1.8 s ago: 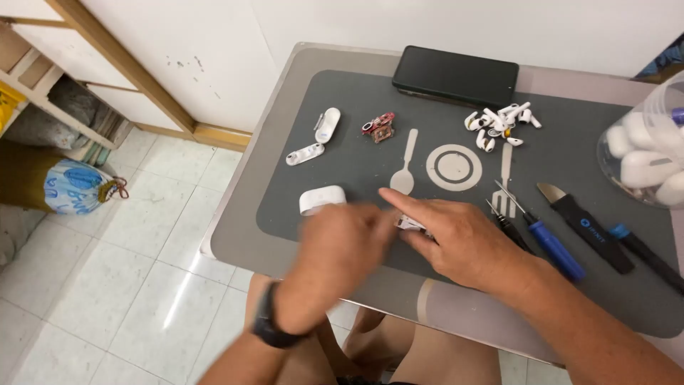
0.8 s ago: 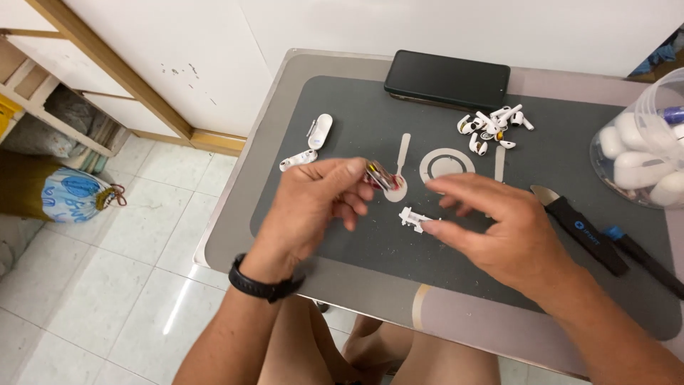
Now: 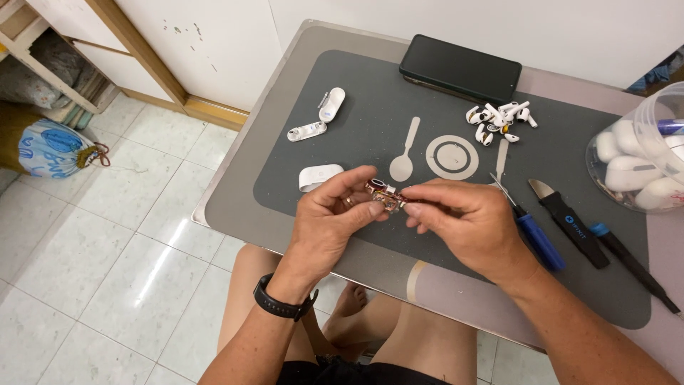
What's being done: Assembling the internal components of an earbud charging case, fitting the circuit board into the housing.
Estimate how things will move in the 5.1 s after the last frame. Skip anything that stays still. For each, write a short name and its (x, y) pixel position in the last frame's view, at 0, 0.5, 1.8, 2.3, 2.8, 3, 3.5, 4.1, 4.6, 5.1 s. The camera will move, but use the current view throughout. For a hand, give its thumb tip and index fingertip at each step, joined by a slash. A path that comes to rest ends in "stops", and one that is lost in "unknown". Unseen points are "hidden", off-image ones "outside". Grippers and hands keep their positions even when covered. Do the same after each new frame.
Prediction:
red circuit board assembly: (386, 196) (398, 183) (436, 167) (402, 166) (379, 170) (378, 172) (392, 181) (423, 194) (419, 189) (415, 193)
white plastic inner frame: (433, 202) (433, 202) (433, 202) (433, 202) (405, 208) (407, 203) stops
left hand: (381, 208)/(374, 170) (389, 193)/(379, 157) (436, 182)/(423, 165) (396, 167)/(403, 158) (376, 182)/(383, 172) (374, 182)/(384, 173) (383, 192)/(390, 171) (408, 200)/(426, 186) (402, 199)/(414, 180) (396, 200)/(409, 176)
right hand: (413, 210)/(403, 194) (412, 207)/(412, 188) (427, 190)/(426, 199) (439, 192)/(447, 179) (418, 219)/(409, 199) (419, 197)/(415, 205) (427, 214)/(418, 195) (426, 208)/(420, 201) (432, 207)/(422, 198) (426, 208)/(417, 194)

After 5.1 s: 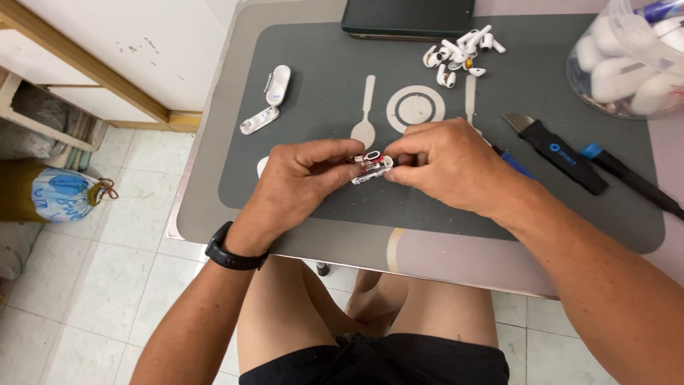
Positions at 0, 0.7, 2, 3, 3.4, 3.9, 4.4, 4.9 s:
red circuit board assembly: (369, 159) (362, 153) (357, 149) (404, 111) (413, 133) (374, 150) (397, 156) (399, 165)
white plastic inner frame: (373, 172) (369, 174) (373, 174) (397, 150) (415, 166) (391, 170) stops
left hand: (356, 170)/(364, 142) (350, 160)/(354, 143) (348, 153)/(342, 136) (391, 109)/(393, 101) (402, 130)/(403, 118) (366, 163)/(370, 137) (384, 166)/(398, 149) (380, 175)/(399, 159)
right hand: (394, 172)/(382, 158) (392, 171)/(379, 158) (401, 172)/(390, 166) (390, 183)/(392, 185) (418, 181)/(423, 163) (418, 181)/(399, 156) (416, 178)/(407, 172) (413, 179)/(402, 168)

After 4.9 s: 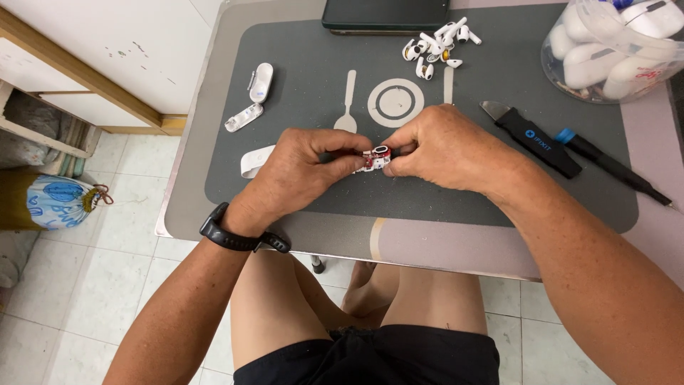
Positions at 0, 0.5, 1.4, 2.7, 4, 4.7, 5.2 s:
red circuit board assembly: (376, 154) (376, 152) (374, 159) (373, 175) (336, 176) stops
white plastic inner frame: (374, 164) (375, 163) (373, 167) (382, 173) (340, 181) stops
black precision screwdriver: (494, 185) (494, 185) (494, 185) (494, 185) (494, 185) (494, 185) (490, 171)
left hand: (358, 165)/(375, 148) (362, 157)/(372, 147) (352, 173)/(366, 156) (365, 192)/(371, 168) (333, 189)/(332, 174) (341, 194)/(331, 165) (334, 187)/(332, 175)
right hand: (391, 169)/(382, 158) (391, 167)/(378, 152) (399, 171)/(381, 152) (392, 181)/(377, 168) (533, 10)/outside (479, 190)/(494, 158) (498, 188)/(503, 180)

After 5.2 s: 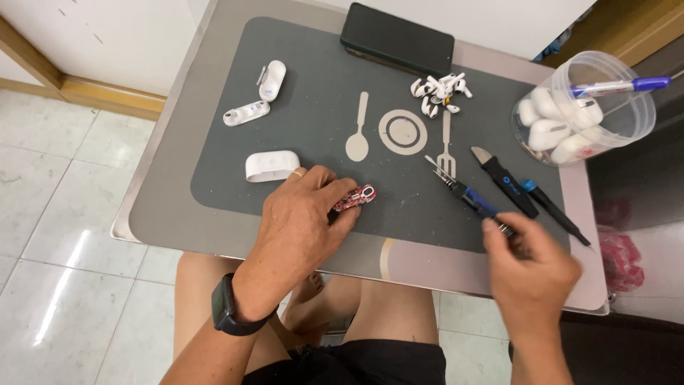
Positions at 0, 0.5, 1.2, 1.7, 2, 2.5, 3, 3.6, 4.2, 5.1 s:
black precision screwdriver: (479, 206) (473, 164) (459, 107) (472, 110) (464, 191) (441, 211) (438, 209) (437, 210) (437, 212) (435, 219)
left hand: (351, 204)/(352, 191) (353, 202)/(354, 192) (356, 203)/(357, 190) (353, 202)/(353, 196) (356, 206)/(359, 186) (357, 211)/(362, 186) (361, 213)/(365, 191) (359, 213)/(363, 192) (374, 208)/(385, 199) (379, 220)/(381, 213)
right hand: (492, 222)/(498, 216) (469, 169)/(476, 144) (456, 97)/(473, 89) (469, 102)/(492, 91) (476, 186)/(498, 170) (454, 209)/(471, 196) (449, 208)/(466, 195) (446, 208)/(463, 198) stops

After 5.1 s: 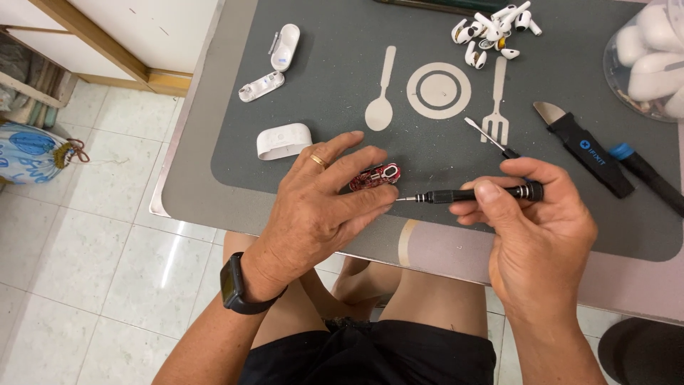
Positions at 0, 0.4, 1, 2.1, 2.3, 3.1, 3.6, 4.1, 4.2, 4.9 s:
black precision screwdriver: (472, 195) (476, 200) (467, 215) (405, 231) (406, 225) (458, 147) (448, 152) (443, 154) (442, 155) (429, 154)
left hand: (391, 197)/(392, 190) (385, 193)/(374, 193) (381, 186)/(375, 194) (369, 175)/(361, 204) (367, 174)/(359, 202) (381, 183)/(386, 169) (383, 182)/(387, 165) (383, 181)/(388, 167) (382, 181)/(388, 169) (371, 187)/(386, 170)
right hand: (482, 184)/(503, 170) (493, 192)/(517, 174) (468, 210)/(505, 196) (411, 240)/(416, 248) (411, 238)/(417, 231) (448, 132)/(439, 103) (440, 136)/(429, 113) (434, 137)/(423, 117) (430, 138)/(420, 119) (418, 158)/(419, 157)

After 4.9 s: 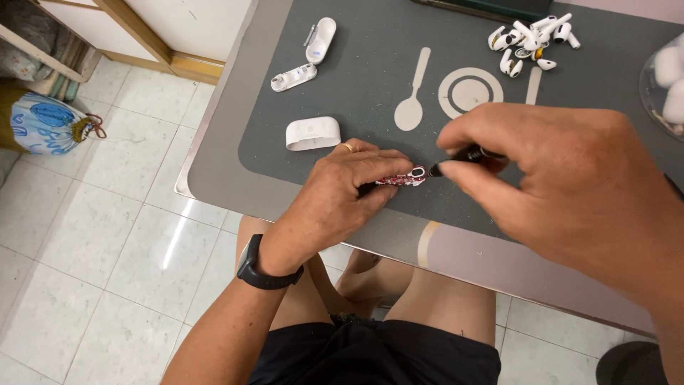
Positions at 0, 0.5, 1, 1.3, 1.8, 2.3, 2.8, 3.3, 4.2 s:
black precision screwdriver: (467, 157) (470, 152) (467, 155) (459, 158) (462, 159) (461, 156) (475, 147) (476, 146) (480, 141)
left hand: (397, 186)/(415, 170) (396, 188)/(412, 171) (396, 185)/(412, 167) (397, 186)/(407, 165) (395, 187)/(403, 152) (400, 184)/(409, 163) stops
right hand: (455, 160)/(457, 160) (430, 156)/(441, 121) (430, 152)/(434, 123) (444, 172)/(423, 108) (444, 173)/(425, 112) (436, 169)/(427, 108) (438, 156)/(454, 123) (454, 159)/(454, 133) (449, 159)/(473, 151)

